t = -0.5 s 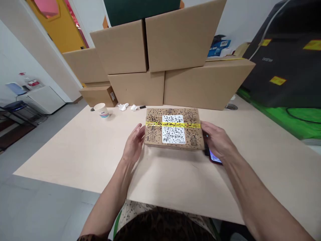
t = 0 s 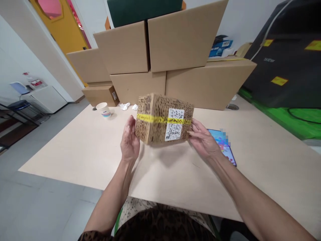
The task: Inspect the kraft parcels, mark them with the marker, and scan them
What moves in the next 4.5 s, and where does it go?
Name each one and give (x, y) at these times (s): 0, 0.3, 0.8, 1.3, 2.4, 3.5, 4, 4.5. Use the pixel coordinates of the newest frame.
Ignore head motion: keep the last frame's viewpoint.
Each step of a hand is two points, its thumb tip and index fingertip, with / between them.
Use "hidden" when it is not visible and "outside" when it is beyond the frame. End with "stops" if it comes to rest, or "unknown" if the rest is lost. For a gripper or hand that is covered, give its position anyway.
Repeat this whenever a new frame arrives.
speckled kraft parcel with yellow tape: (164, 120) (172, 139) (168, 128) (171, 127) (179, 127) (176, 130) (169, 141) (168, 144)
left hand: (131, 124)/(132, 119) (142, 127)/(143, 126) (150, 130)/(151, 127) (151, 131)/(149, 125) (149, 136)/(155, 128) (154, 133)/(160, 125) (144, 133)/(150, 127) unknown
right hand: (188, 132)/(189, 119) (186, 132)/(188, 126) (202, 120)/(190, 121) (189, 125)/(183, 125) unknown

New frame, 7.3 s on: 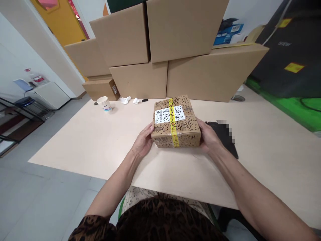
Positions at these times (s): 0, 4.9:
speckled kraft parcel with yellow tape: (175, 123) (176, 130)
right hand: (191, 118)/(188, 118) (197, 114)/(188, 114)

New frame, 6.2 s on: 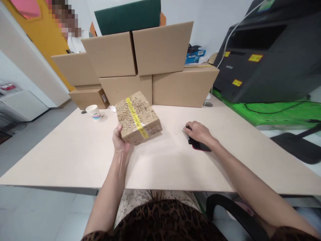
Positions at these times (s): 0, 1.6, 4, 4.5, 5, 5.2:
speckled kraft parcel with yellow tape: (137, 118) (151, 124) (149, 128) (154, 133) stops
black marker pen: (189, 129) (169, 140) stops
right hand: (185, 127)/(184, 128) (171, 128)/(169, 122) (165, 137)/(160, 130) (175, 132)/(169, 134) (175, 150)/(174, 144) (177, 149)/(173, 143)

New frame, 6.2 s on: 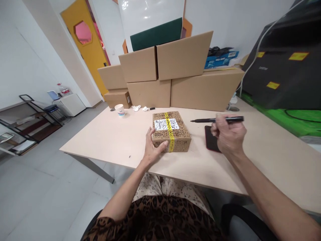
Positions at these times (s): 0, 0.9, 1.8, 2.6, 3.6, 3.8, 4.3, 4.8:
black marker pen: (218, 120) (172, 119) (161, 117) (168, 118) (177, 118) (175, 119) (176, 118) (206, 125)
left hand: (166, 142)/(155, 129) (172, 149)/(161, 130) (174, 150)/(164, 129) (174, 151)/(162, 129) stops
right hand: (216, 115)/(220, 119) (175, 126)/(178, 127) (162, 125)/(169, 132) (168, 126)/(174, 132) (172, 124)/(179, 131) (170, 124)/(178, 132) (168, 123)/(176, 130) (199, 124)/(198, 124)

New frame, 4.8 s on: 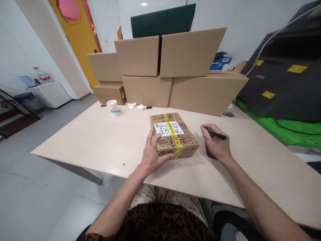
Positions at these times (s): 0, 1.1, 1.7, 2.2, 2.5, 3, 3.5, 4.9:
black marker pen: (216, 134) (192, 154) stops
smartphone with red edge: (212, 150) hidden (195, 162) (180, 155) (178, 153) (173, 151) (171, 149) (215, 143)
left hand: (173, 157)/(161, 134) (163, 154)/(149, 136) (189, 176)/(180, 153) (177, 167)/(170, 148) (175, 165)/(168, 146) (172, 163)/(165, 144) (171, 163)/(165, 144) (152, 165)/(149, 148)

